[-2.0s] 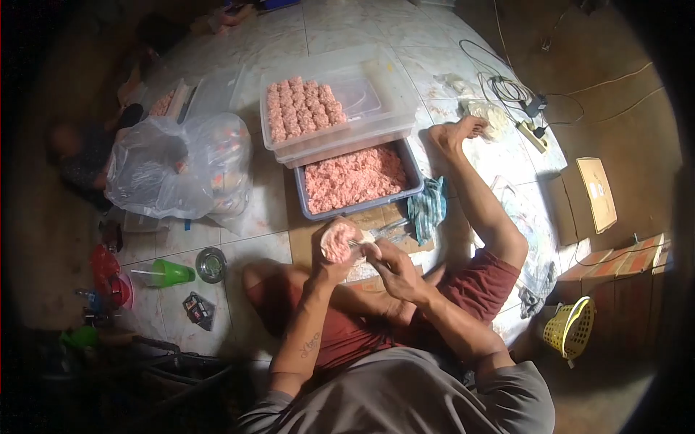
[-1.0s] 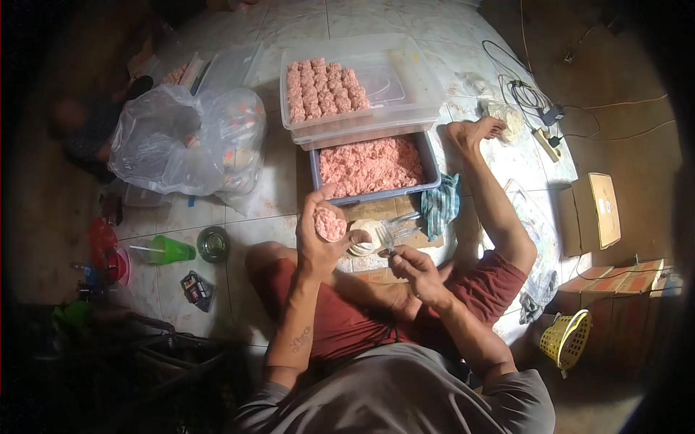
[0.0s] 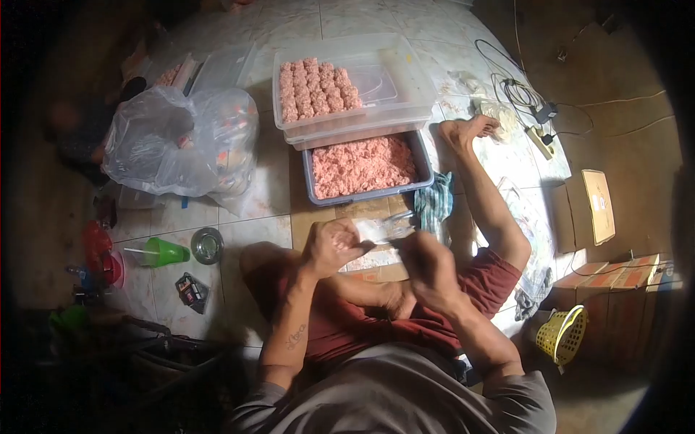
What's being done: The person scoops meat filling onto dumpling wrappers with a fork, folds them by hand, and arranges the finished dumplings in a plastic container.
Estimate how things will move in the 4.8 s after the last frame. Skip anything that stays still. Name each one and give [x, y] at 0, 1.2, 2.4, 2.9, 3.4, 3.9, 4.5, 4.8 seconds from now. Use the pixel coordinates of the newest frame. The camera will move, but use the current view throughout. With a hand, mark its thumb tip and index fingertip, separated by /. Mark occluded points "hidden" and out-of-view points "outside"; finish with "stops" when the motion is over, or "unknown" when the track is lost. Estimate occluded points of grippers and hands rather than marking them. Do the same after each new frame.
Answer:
metal fork: [377, 243] [337, 185] [375, 232] [373, 237] [372, 240] [404, 170] hidden hidden
meat-filled dumpling: [344, 235] [348, 242] [354, 230] [351, 236] [349, 234] [342, 224] [352, 68] [338, 62]
left hand: [369, 247]/[358, 234] [366, 249]/[354, 238] [375, 234]/[366, 224] [375, 240]/[364, 234] [371, 244]/[362, 229] [358, 223]/[350, 217] [263, 194]/[267, 194] [267, 187]/[267, 188]
right hand: [404, 251]/[403, 247] [350, 180]/[355, 182] [400, 242]/[398, 238] [405, 240]/[403, 239] [400, 243]/[399, 241] [413, 189]/[413, 183] [347, 69]/[347, 66] [332, 56]/[338, 58]

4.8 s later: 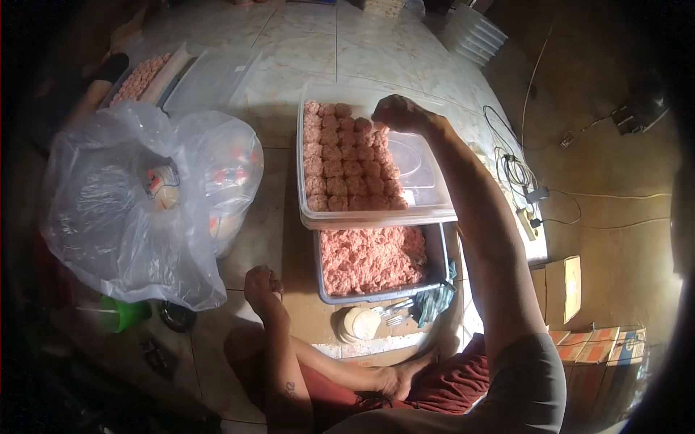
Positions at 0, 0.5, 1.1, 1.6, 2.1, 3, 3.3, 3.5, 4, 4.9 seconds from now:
metal fork: hidden hidden hidden hidden [423, 246] [383, 260] [365, 266] [361, 243] [365, 279] [392, 323]
dumpling wrapper with meat filling: hidden hidden hidden hidden [368, 330] [365, 328] [367, 331] [365, 329] [366, 332] [333, 309]
left hand: [264, 267]/[263, 268] [268, 267]/[270, 267] [373, 337]/[371, 325] [374, 331]/[370, 326] [374, 322]/[366, 310] [370, 322]/[360, 311] [372, 325]/[363, 313] [371, 326]/[361, 315] [374, 335]/[366, 323] [292, 297]/[341, 273]
right hand: [376, 114]/[378, 116] [381, 101]/[387, 97] [454, 248]/[459, 241] [446, 246]/[452, 239] [413, 254]/[420, 246] [364, 252]/[361, 251] [382, 268]/[380, 265] [367, 248]/[369, 238] [379, 280]/[375, 276] [412, 336]/[404, 322]

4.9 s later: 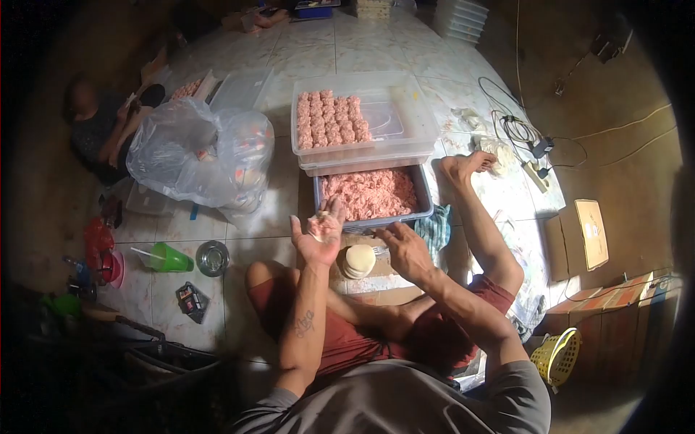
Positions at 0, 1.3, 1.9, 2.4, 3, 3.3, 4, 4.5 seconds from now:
metal fork: [367, 232] [364, 234] [352, 274] [366, 253] [384, 215] [372, 252] [383, 249] [371, 256]
dumpling wrapper with meat filling: [323, 227] [335, 253] [334, 254] [338, 259] [339, 245] [349, 244] [335, 239] [337, 244]
left hand: [290, 214]/[327, 197] [303, 222]/[357, 232] [299, 237]/[338, 230] [311, 233]/[352, 237] [358, 249]/[356, 241] [370, 251]/[355, 242] [357, 242]/[334, 229] [362, 257]/[346, 242]
right hand: [389, 246]/[378, 231] [386, 239]/[370, 231] [369, 277]/[362, 274] [386, 258]/[382, 252] [387, 231]/[380, 232] [384, 256]/[378, 256] [390, 262]/[386, 260] [378, 263]/[376, 264]

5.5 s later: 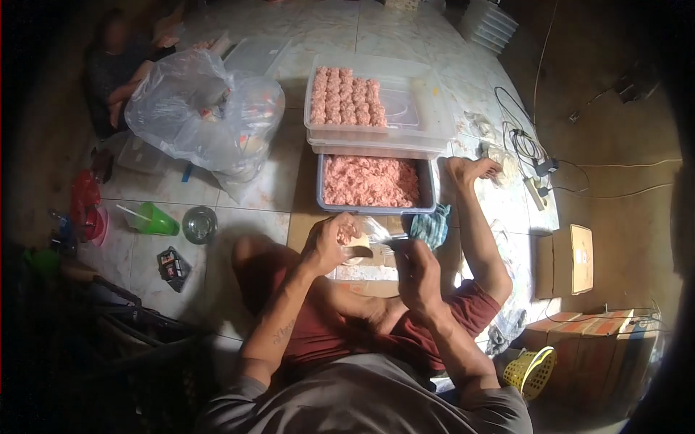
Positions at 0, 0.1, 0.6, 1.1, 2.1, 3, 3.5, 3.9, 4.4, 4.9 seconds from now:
metal fork: [383, 235] [369, 240] [370, 248] [382, 244] [422, 188] [409, 179] [409, 179] [409, 179] [389, 187] [369, 196]
dumpling wrapper with meat filling: [346, 232] [351, 239] [352, 239] [350, 236] [359, 218] [359, 73] stops
left hand: [372, 247]/[354, 224] [370, 246]/[357, 229] [356, 243]/[358, 227] [373, 246]/[366, 233] [378, 228]/[372, 213] [278, 190]/[282, 195] [308, 197]/[311, 203] [356, 253]/[355, 241] stops
right hand: [395, 257]/[390, 246] [393, 255]/[387, 247] [396, 257]/[389, 249] [402, 260]/[398, 254] [401, 206]/[403, 185] [353, 66]/[358, 75] [400, 97]/[404, 106] [421, 169]/[427, 167] [394, 174]/[397, 173] [379, 189]/[377, 191]

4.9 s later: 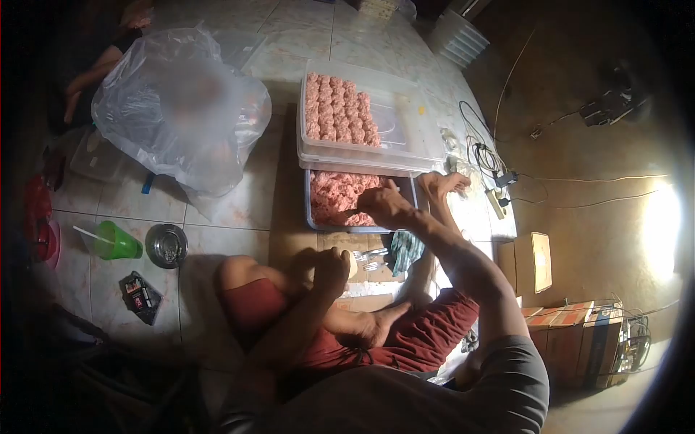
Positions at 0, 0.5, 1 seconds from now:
metal fork: [351, 213] [354, 198] [345, 205]
left hand: [345, 268]/[344, 260] [346, 270]/[344, 266] [364, 264]/[361, 255]

